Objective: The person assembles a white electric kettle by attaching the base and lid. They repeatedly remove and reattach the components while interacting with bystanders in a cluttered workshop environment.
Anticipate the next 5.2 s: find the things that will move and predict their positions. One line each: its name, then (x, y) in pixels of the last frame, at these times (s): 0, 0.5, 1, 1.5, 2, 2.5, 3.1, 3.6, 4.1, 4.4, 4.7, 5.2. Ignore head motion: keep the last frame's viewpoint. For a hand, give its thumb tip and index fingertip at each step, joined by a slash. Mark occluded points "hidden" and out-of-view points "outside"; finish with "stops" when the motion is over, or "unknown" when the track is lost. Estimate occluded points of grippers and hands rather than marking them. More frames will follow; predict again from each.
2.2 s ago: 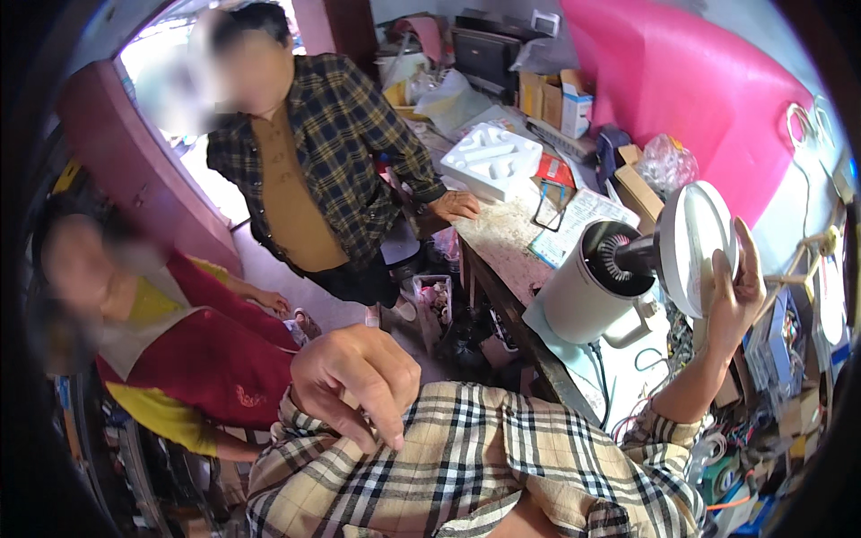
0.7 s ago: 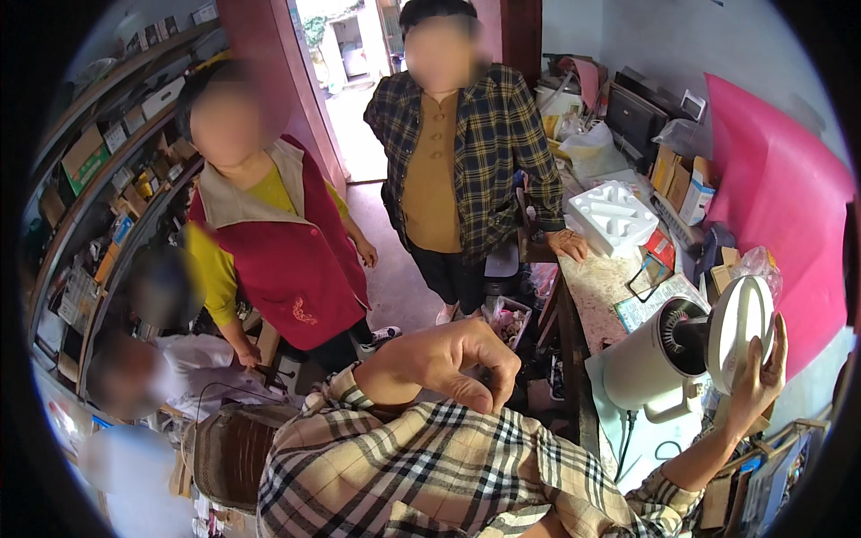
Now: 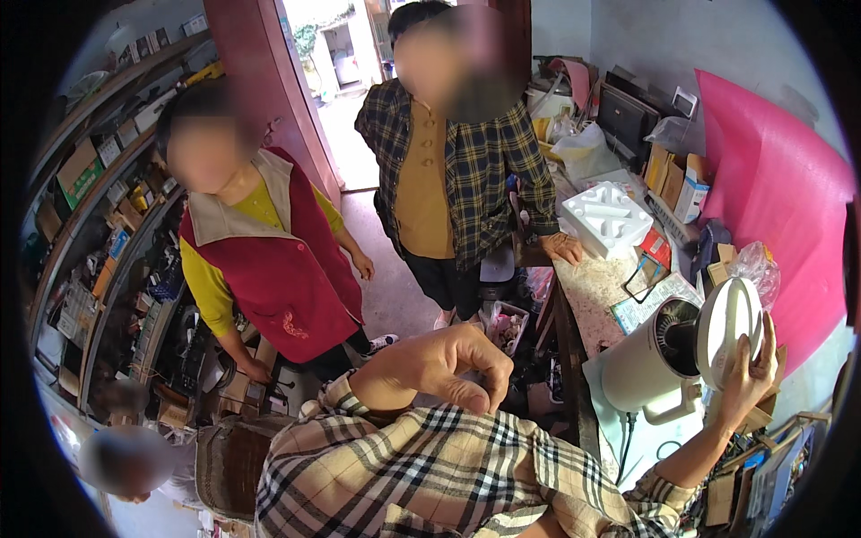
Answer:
white kettle lid with motor head: (728, 332) (714, 335) (712, 330) (698, 327) stops
left hand: (481, 413)/(487, 413) (485, 407)/(488, 406) (484, 405)/(487, 399) (482, 391)/(481, 391) (465, 415)/(520, 371) (474, 411)/(480, 402) (472, 409)/(482, 402) (477, 404)/(488, 397) stops
right hand: (749, 340)/(766, 315) (730, 342)/(745, 318) (723, 328)/(737, 304) (714, 320)/(720, 295) stops

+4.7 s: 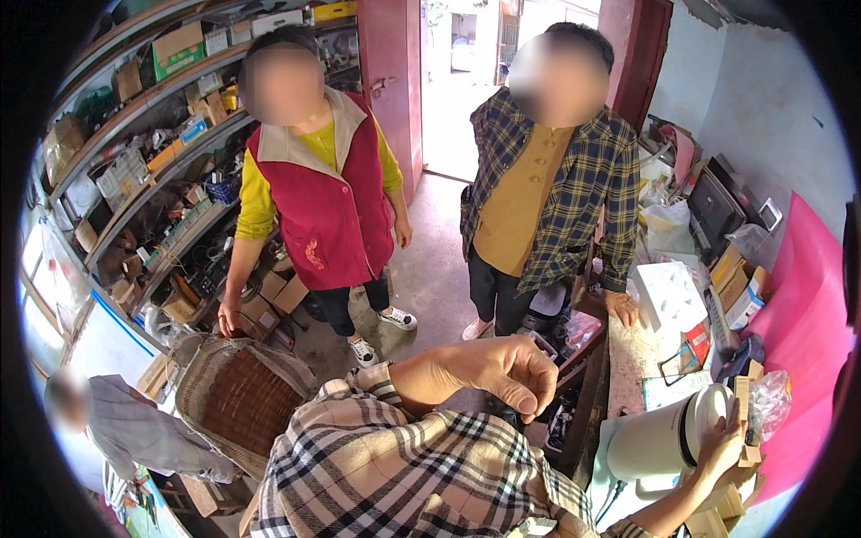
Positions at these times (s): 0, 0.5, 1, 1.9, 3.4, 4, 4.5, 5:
left hand: (531, 414)/(535, 414) (532, 416)/(535, 413) (524, 405)/(531, 407) (539, 413)/(541, 401) (533, 399)/(534, 410) (539, 397)/(548, 386) (533, 370)/(525, 352) (531, 372)/(525, 352)

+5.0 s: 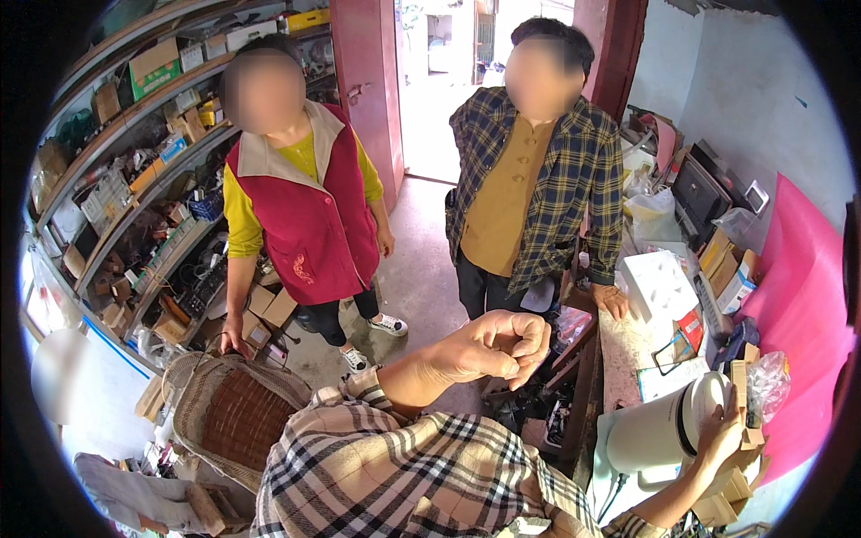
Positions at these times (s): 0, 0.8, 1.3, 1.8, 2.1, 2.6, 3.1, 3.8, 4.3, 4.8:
left hand: (517, 373)/(509, 354) (501, 372)/(485, 355) (513, 380)/(517, 371) (506, 374)/(512, 372) (505, 377)/(512, 375) (505, 376)/(510, 371) (505, 377)/(514, 373) (517, 381)/(521, 375) (521, 383)/(524, 378) (628, 384)/(628, 381)
right hand: (718, 409)/(733, 384) (713, 416)/(727, 387) (714, 404)/(733, 385) (717, 399)/(732, 386) (715, 397)/(731, 385) (719, 397)/(733, 385) (719, 403)/(734, 388) (717, 396)/(732, 384) (721, 400)/(734, 388) (678, 460)/(699, 458)

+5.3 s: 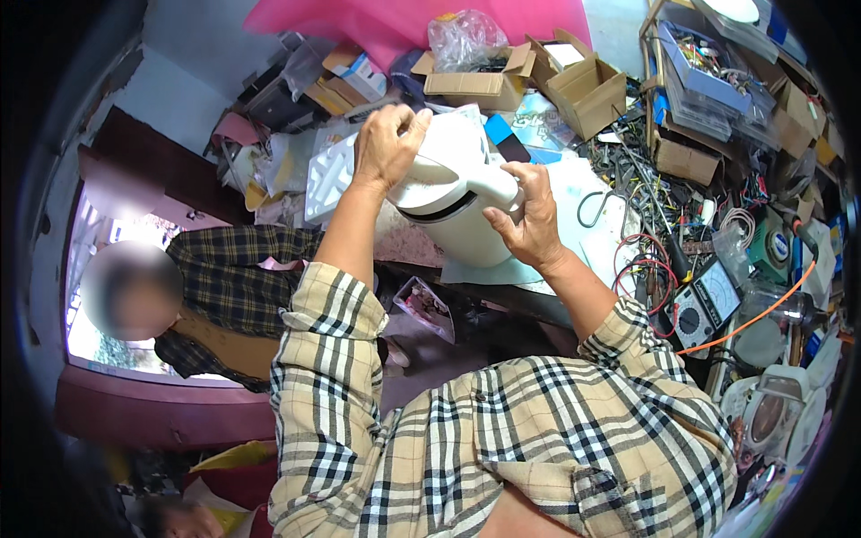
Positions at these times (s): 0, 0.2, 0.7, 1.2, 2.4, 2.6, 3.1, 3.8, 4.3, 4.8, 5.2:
white kettle lid with motor head: (430, 168) (433, 166) (426, 165) (434, 171) (445, 179) (442, 177) (414, 182) stops
white kettle body with handle: (467, 229) (469, 228) (468, 231) (467, 233) (447, 248) (447, 248) (454, 235) stops
left hand: (428, 116)/(412, 129) (431, 120)/(414, 144) (423, 123)/(413, 138) (432, 131)/(422, 146) (436, 144)/(426, 160) (435, 138)/(422, 147) (396, 274)/(385, 275) (447, 424)/(449, 426) (450, 414)/(450, 416) (454, 408)/(451, 412) (451, 400)/(447, 404)
right hand: (484, 208)/(507, 163) (496, 197)/(505, 168) (483, 214)/(504, 174) (480, 213)/(508, 175) (491, 208)/(510, 184) (491, 205)/(510, 182) (503, 193)/(519, 174) (514, 178)/(527, 164) (509, 179)/(521, 164) stops

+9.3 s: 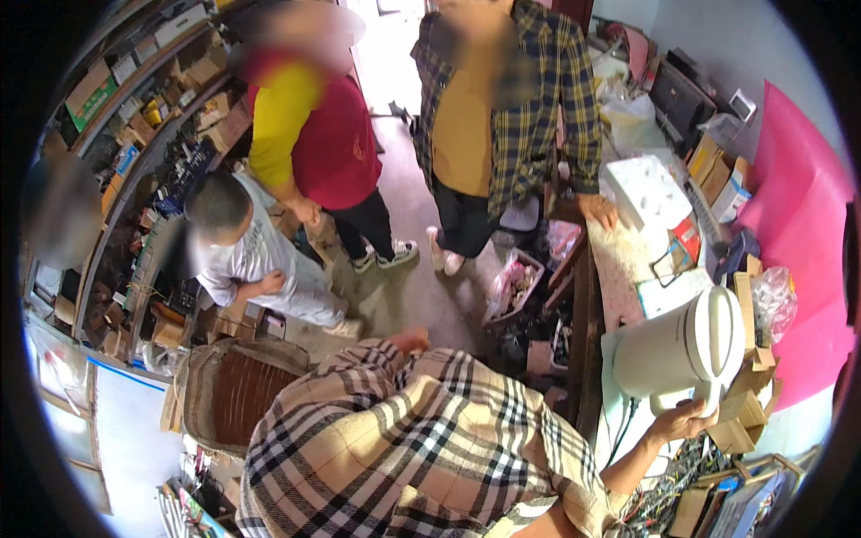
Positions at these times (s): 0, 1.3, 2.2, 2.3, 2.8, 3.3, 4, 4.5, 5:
white kettle lid with motor head: (718, 335) (718, 335) (718, 335) (718, 335) (745, 348) (761, 344) (759, 337) stops
white kettle body with handle: (659, 355) (665, 361) (667, 364) (666, 361) (684, 372) (698, 364) stops
left hand: (421, 353)/(420, 351) (432, 339)/(429, 337) (505, 331)/(501, 329) (548, 328)/(548, 322) (683, 379)/(735, 344) (720, 367)/(762, 324) (722, 362)/(760, 314) (710, 373)/(735, 302) (712, 373)/(743, 318)
right hand: (703, 399)/(710, 395) (698, 409)/(707, 408) (699, 420)/(712, 423) (698, 424)/(707, 426) (715, 426)/(710, 424) (728, 399)/(751, 412) (731, 396)/(757, 402) stops

